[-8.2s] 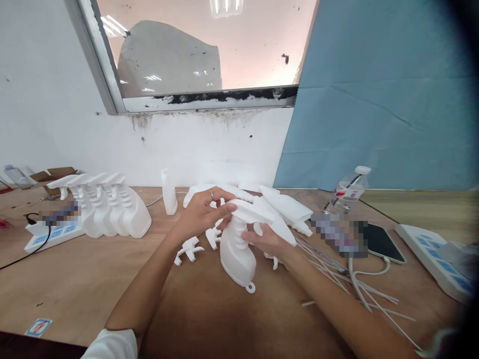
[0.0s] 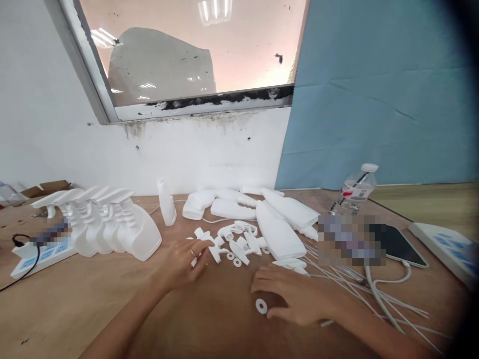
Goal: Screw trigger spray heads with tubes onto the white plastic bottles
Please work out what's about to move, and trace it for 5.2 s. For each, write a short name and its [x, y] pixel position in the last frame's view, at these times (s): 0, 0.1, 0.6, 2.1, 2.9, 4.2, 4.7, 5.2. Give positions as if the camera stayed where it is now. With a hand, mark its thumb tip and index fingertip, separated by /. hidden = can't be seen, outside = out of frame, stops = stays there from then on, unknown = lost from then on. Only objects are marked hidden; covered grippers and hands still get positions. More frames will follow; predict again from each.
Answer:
white trigger spray head: [172, 273] [173, 272] [175, 270] [232, 278] [236, 282] [242, 283] [243, 290] [243, 288]
small white ring washer: [261, 306] [261, 305] hidden [234, 277] [236, 281] hidden hidden hidden
thin white dip tube: hidden hidden hidden hidden hidden hidden [374, 304] [272, 285]
left hand: [206, 254]/[212, 249] [203, 243]/[207, 238] [183, 264]/[178, 258] [232, 288]/[235, 271] [234, 292]/[238, 281] [232, 289]/[235, 282] [236, 299]/[241, 286] [234, 297]/[240, 286]
right hand: [253, 289]/[258, 292] [252, 291]/[256, 292] [254, 296]/[259, 298] [247, 289]/[234, 277] [244, 293]/[233, 279] [352, 317]/[327, 297] [334, 300]/[326, 287] [261, 285]/[259, 291]

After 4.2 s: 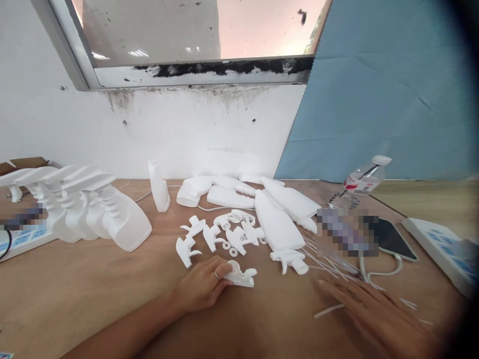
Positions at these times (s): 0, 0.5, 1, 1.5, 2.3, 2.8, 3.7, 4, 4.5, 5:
thin white dip tube: hidden [397, 315] [273, 281] [247, 252] [245, 245] [252, 230] [246, 237] [244, 246] [244, 246] [226, 235]
left hand: [228, 281]/[231, 274] [232, 291]/[238, 278] [230, 289]/[237, 278] [234, 294]/[241, 271] [233, 292]/[241, 271] [233, 292]/[241, 271] [233, 291]/[242, 271] [233, 291]/[242, 270] [235, 292]/[242, 265] [235, 291]/[240, 271]
right hand: [348, 309]/[324, 290] [346, 303]/[339, 291] [261, 280]/[257, 285] [242, 261]/[238, 270] [239, 267]/[238, 271] [240, 265]/[238, 269] [243, 266]/[241, 273] [239, 268]/[239, 275] [239, 271]/[240, 280] [235, 270]/[240, 282]

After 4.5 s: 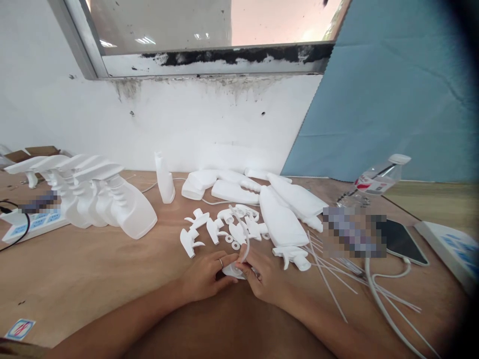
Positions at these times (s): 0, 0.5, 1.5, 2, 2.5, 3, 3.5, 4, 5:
white plastic bottle: [165, 179] [165, 179] [164, 181] [165, 180] [188, 168] [201, 182] [247, 235] [255, 257] [242, 276]
white trigger spray head: [234, 270] [233, 270] [341, 158] [383, 156] [453, 144] [368, 160] [300, 195] [271, 219] [246, 232]
thin white dip tube: [246, 239] [229, 228] [268, 164] [295, 167] [312, 153] [276, 171] hidden hidden hidden
left hand: [236, 282]/[244, 257] [236, 281]/[242, 263] [169, 159]/[155, 147] [166, 171]/[158, 159] [191, 171]/[201, 150] [206, 183]/[222, 165] [251, 237]/[263, 211] [255, 259]/[247, 235] [240, 229]/[252, 223]
right hand: [241, 263]/[242, 271] [237, 262]/[241, 273] [324, 167]/[341, 155] [361, 169]/[389, 151] [407, 161]/[474, 132] [347, 178]/[371, 154] [297, 212]/[293, 181] [277, 229]/[257, 201] [255, 250]/[234, 229]

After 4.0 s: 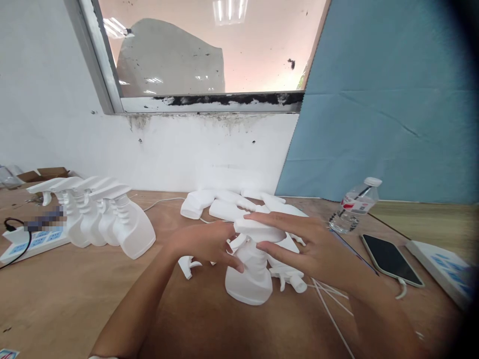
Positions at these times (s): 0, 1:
white plastic bottle: [249, 273] [234, 288]
white trigger spray head: [256, 232] [235, 243]
left hand: [246, 272]/[240, 251] [229, 240]/[239, 236]
right hand: [262, 241]/[245, 217] [242, 259]/[227, 242]

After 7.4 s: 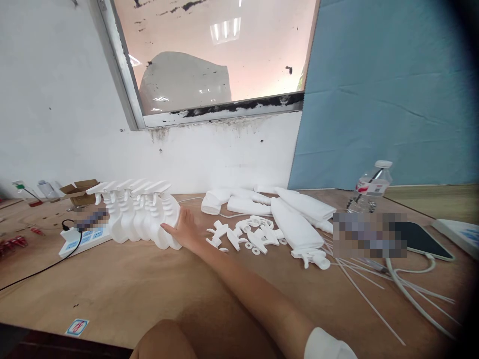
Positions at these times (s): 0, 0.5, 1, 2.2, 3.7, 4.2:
white trigger spray head: [213, 240] [213, 240] [256, 248] [269, 270] [264, 273] [265, 273]
small white ring washer: hidden hidden hidden [274, 249] [258, 260] [258, 260]
right hand: [162, 226]/[177, 212] [235, 232]/[236, 212] [266, 260]/[255, 253] [278, 248]/[271, 248] [267, 274]/[259, 267] [267, 276]/[258, 268]

